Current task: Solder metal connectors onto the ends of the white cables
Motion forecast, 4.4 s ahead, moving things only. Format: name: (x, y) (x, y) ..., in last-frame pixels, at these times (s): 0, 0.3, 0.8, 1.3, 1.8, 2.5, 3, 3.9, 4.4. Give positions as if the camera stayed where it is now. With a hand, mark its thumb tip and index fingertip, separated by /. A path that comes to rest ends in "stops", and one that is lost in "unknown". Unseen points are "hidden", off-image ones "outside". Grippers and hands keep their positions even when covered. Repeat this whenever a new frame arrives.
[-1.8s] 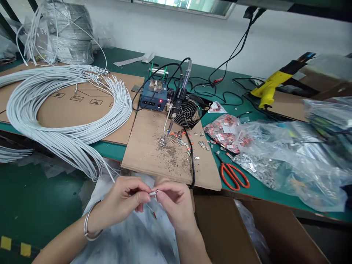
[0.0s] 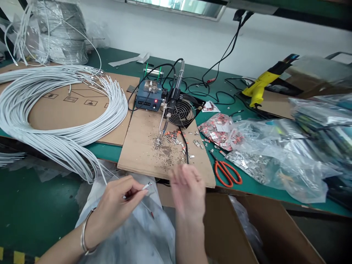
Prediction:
white cable: (144, 188) (144, 191) (147, 186) (149, 187) (155, 186) (130, 158) (133, 154) (135, 152) (136, 149)
small metal connector with orange insert: hidden hidden hidden hidden hidden hidden (169, 143) (167, 136) (168, 135)
left hand: (145, 188)/(143, 194) (142, 190)/(146, 199) (150, 186)/(147, 198) (150, 187)/(144, 197) (153, 185)/(153, 194) (152, 140)/(147, 141) (162, 138)/(158, 144) (162, 138)/(161, 142) (164, 137)/(161, 141)
right hand: (178, 169)/(177, 182) (149, 191)/(147, 190) (151, 181)/(152, 184) (153, 184)/(152, 185) (159, 185)/(158, 188) (191, 141)/(190, 142) (170, 146)/(173, 147) (167, 136)/(166, 137) (168, 134)/(167, 136)

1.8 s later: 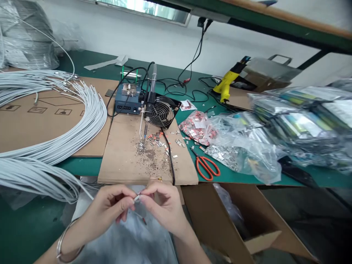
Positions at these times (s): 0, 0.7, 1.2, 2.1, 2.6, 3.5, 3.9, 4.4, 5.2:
white cable: (136, 199) (110, 171) (113, 166) (115, 163) stops
small metal connector with orange insert: hidden hidden (150, 149) (148, 142) stops
left hand: (134, 199)/(136, 207) (133, 148)/(129, 149) (143, 144)/(140, 150) stops
right hand: (140, 198)/(140, 201) (172, 142)/(172, 144) (151, 151)/(155, 152) (147, 142)/(147, 142) stops

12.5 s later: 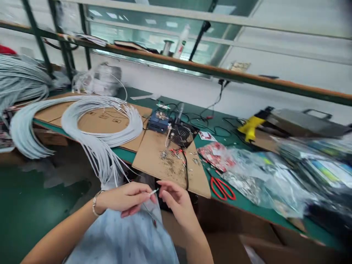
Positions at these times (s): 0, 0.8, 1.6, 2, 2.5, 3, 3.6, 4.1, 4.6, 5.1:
white cable: (152, 193) (162, 189) (159, 186) (156, 186) (158, 186) (160, 186) (162, 184) (160, 183) (148, 171) (144, 165)
left hand: (151, 193)/(153, 203) (161, 192)/(156, 199) (160, 186)/(156, 197) (157, 182)/(153, 196) (162, 183)/(154, 198) (162, 182)/(153, 197) (162, 184)/(157, 194) (161, 184)/(155, 194) (158, 163)/(153, 169) (161, 156)/(158, 159)
right hand: (161, 192)/(157, 186) (174, 178)/(174, 188) (160, 183)/(162, 188) (161, 187)/(161, 180) (160, 184)/(162, 187) (160, 185)/(162, 188) (163, 183)/(162, 184) (163, 180)/(164, 186) (195, 155)/(191, 154) (191, 155)/(190, 154)

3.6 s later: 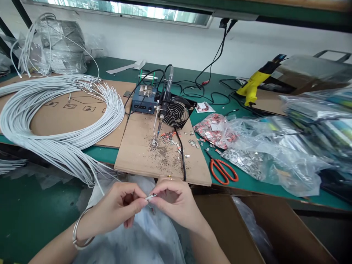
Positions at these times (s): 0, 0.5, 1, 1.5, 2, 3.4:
white cable: (149, 198) (147, 194) (130, 180) (127, 168) (129, 159) (132, 155)
left hand: (148, 200)/(144, 209) (147, 197)/(143, 206) (142, 167)/(137, 173) (147, 151)/(146, 153) (156, 141)/(155, 145) (156, 139)/(155, 142)
right hand: (148, 199)/(148, 197) (150, 193)/(152, 201) (191, 139)/(186, 139) (185, 138)/(184, 137) (159, 139)/(160, 140) (161, 137)/(161, 140)

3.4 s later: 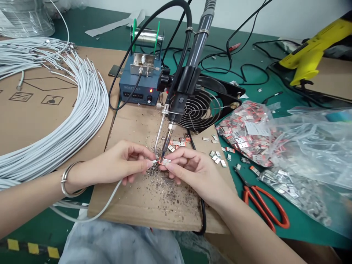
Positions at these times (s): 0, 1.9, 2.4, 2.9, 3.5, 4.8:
green spool of solder wire: (146, 37) (141, 26) (143, 30) (142, 25) (142, 26) (141, 30)
left hand: (155, 164)/(153, 165) (147, 55)/(137, 62) (146, 44)/(142, 43) (145, 37)/(136, 41) (146, 22)/(137, 31) (147, 55)/(140, 62)

